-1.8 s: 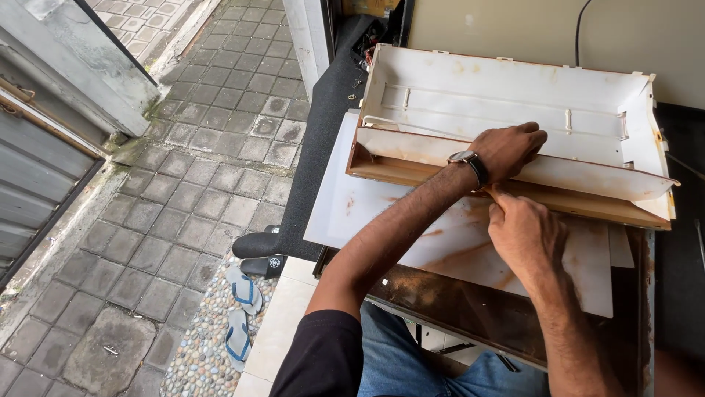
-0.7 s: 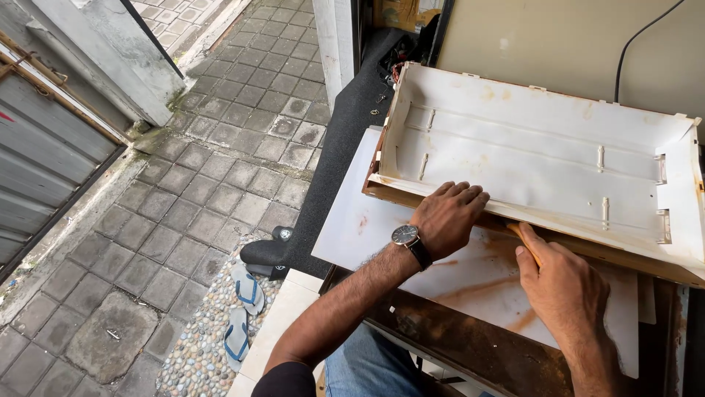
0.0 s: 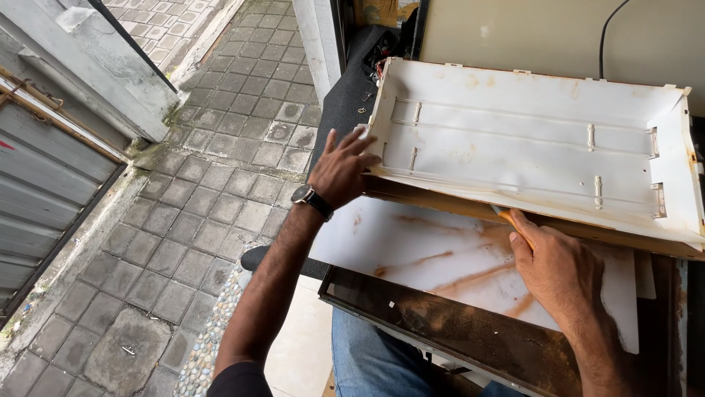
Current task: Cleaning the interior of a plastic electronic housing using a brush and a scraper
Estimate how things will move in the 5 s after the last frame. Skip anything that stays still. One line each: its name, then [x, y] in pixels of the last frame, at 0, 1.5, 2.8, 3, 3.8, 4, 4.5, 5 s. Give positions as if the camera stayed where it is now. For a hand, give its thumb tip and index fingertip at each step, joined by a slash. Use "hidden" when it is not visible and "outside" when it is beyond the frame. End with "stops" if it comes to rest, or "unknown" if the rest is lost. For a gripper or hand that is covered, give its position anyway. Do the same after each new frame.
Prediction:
orange-handled paintbrush: [513, 222] [552, 220] [542, 310] stops
white plastic backlight housing: [529, 149] [515, 144] stops
thin U-shaped lamp tube: [507, 176] [507, 176] [491, 164] stops
left hand: [368, 173]/[380, 164] [376, 156]/[379, 151] [363, 176]/[381, 156] [363, 175]/[383, 161] [367, 173]/[386, 157] [369, 173]/[386, 158] [371, 174]/[387, 158] [373, 177]/[388, 156]
right hand: [518, 238]/[512, 210] [571, 233]/[552, 218] [537, 170]/[542, 183] [534, 164]/[540, 181] [526, 165]/[531, 177] stops

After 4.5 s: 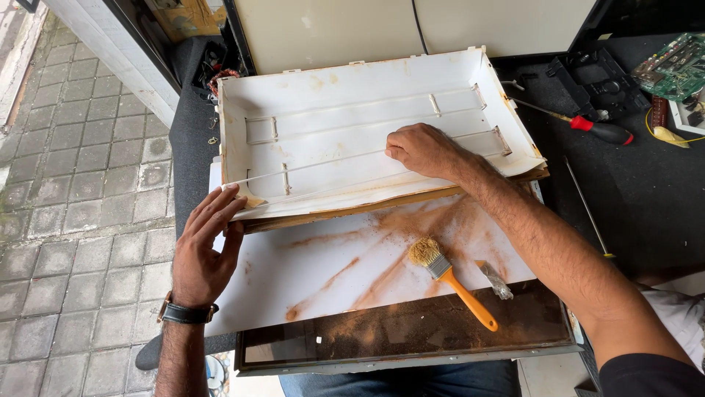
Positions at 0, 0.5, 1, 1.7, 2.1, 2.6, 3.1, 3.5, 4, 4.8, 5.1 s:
left hand: [238, 221]/[247, 198] [241, 224]/[247, 196] [242, 224]/[247, 196] [227, 217]/[245, 191] [282, 194]/[288, 182] [271, 185]/[288, 177] [268, 189]/[289, 178] [272, 186]/[288, 181] stops
right hand: [390, 151]/[402, 157] [394, 149]/[405, 155] [399, 145]/[404, 151] [398, 155]/[402, 159] [419, 141]/[409, 135] [504, 128]/[504, 106] [504, 126]/[502, 120] [499, 126]/[499, 129] [506, 124]/[501, 123] [503, 128]/[502, 126] [502, 130]/[500, 125]

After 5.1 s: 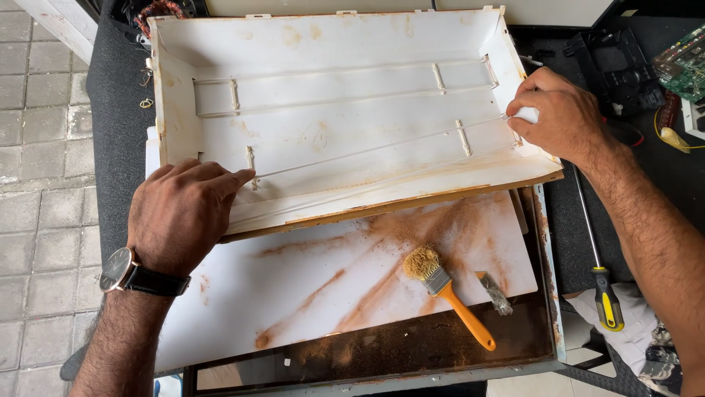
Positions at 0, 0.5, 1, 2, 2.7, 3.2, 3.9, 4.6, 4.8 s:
thin U-shaped lamp tube: [349, 156] [347, 156] [347, 153] [347, 152] [346, 157] [345, 155] [344, 155] [311, 167] [339, 155]
left hand: [231, 182]/[252, 176] [233, 185]/[252, 176] [233, 183]/[253, 175] [228, 181]/[250, 171] [226, 184]/[251, 177] [225, 190]/[248, 177] [226, 189]/[250, 178] [415, 144]/[412, 145] [486, 134]/[481, 123]
right hand: [514, 122]/[513, 116] [514, 113]/[516, 113] [509, 109]/[511, 107] [513, 110]/[513, 106] [527, 116]/[517, 116] [524, 120]/[514, 120] [524, 122]/[514, 121] [512, 123]/[515, 121] [511, 123]/[514, 117]

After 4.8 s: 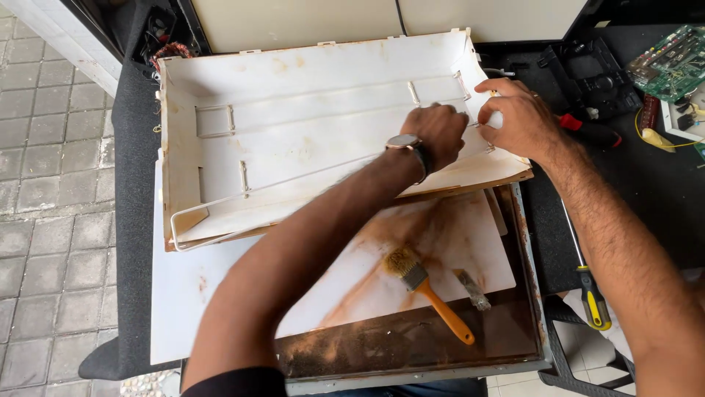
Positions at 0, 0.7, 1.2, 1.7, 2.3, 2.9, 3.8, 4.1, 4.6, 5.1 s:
white plastic backlight housing: [334, 132] [334, 134] [334, 133] [333, 133] [333, 128] [350, 130] [345, 126] [352, 122] stops
thin U-shaped lamp tube: [328, 169] [329, 170] [327, 173] [330, 166] [331, 162] [352, 154] [358, 144] stops
left hand: [457, 142]/[452, 132] [465, 123]/[468, 126] [466, 126]/[471, 123] [469, 119]/[476, 121] [481, 115]/[479, 112] [204, 151]/[184, 144] [174, 194]/[176, 158] [232, 209]/[230, 193] [267, 236]/[231, 190] [264, 239]/[227, 185]
right hand: [482, 131]/[484, 125] [494, 123]/[487, 122] [494, 121]/[486, 118] [494, 122]/[488, 119] [495, 129]/[487, 125] [447, 119]/[436, 108] [269, 155]/[259, 148] [271, 159]/[271, 157] [274, 155]/[273, 149] [272, 152]/[272, 149]

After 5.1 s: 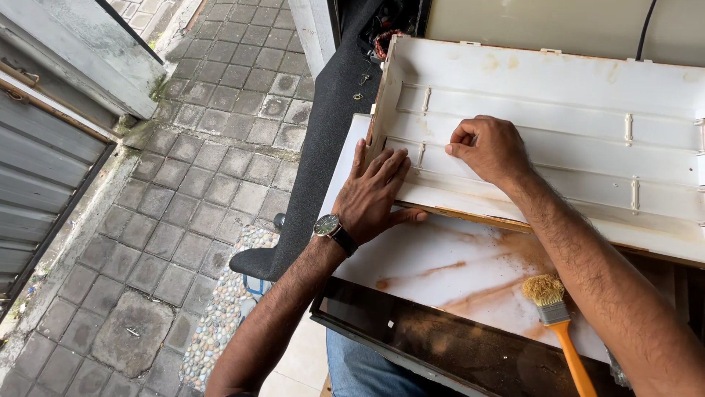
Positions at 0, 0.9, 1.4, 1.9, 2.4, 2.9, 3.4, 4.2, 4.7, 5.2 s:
thin U-shaped lamp tube: [540, 168] [534, 164] [534, 163] [533, 161] [534, 162] [534, 165] [532, 165] [533, 182] stops
left hand: [425, 222]/[407, 164] [437, 219]/[413, 160] [429, 218]/[414, 158] [420, 214]/[412, 160] [416, 210]/[414, 157] [416, 216]/[415, 159] [369, 147]/[363, 147] [366, 140]/[360, 141] [372, 140]/[363, 139] [371, 147]/[370, 125]
right hand: [453, 149]/[455, 146] [447, 146]/[451, 136] [449, 145]/[454, 138] [450, 145]/[454, 142] [451, 144]/[454, 143] [434, 164]/[439, 147] [424, 177]/[440, 145] [428, 175]/[446, 157] [435, 170]/[445, 165] [437, 167]/[444, 164]

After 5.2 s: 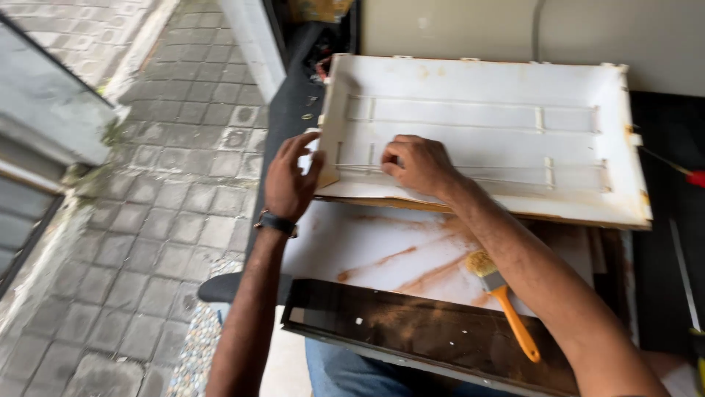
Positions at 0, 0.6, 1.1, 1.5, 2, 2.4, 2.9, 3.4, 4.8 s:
thin U-shaped lamp tube: [468, 172] [464, 163] [463, 173] [464, 175] [465, 190] [470, 195] [453, 203] [470, 216] [462, 168]
left hand: [318, 154]/[315, 136] [319, 165]/[312, 139] [317, 168]/[311, 142] [313, 162]/[309, 142] [317, 163]/[308, 144] [352, 188]/[345, 155] [413, 218]/[413, 231] [436, 221]/[437, 220] [347, 176]/[342, 168]
right hand: [382, 167]/[387, 164] [382, 152]/[388, 154] [382, 170]/[391, 166] [384, 176]/[395, 175] [387, 195]/[400, 199] [392, 198]/[398, 204] [402, 211]/[403, 212] [415, 229]/[414, 233] [480, 147]/[478, 145]

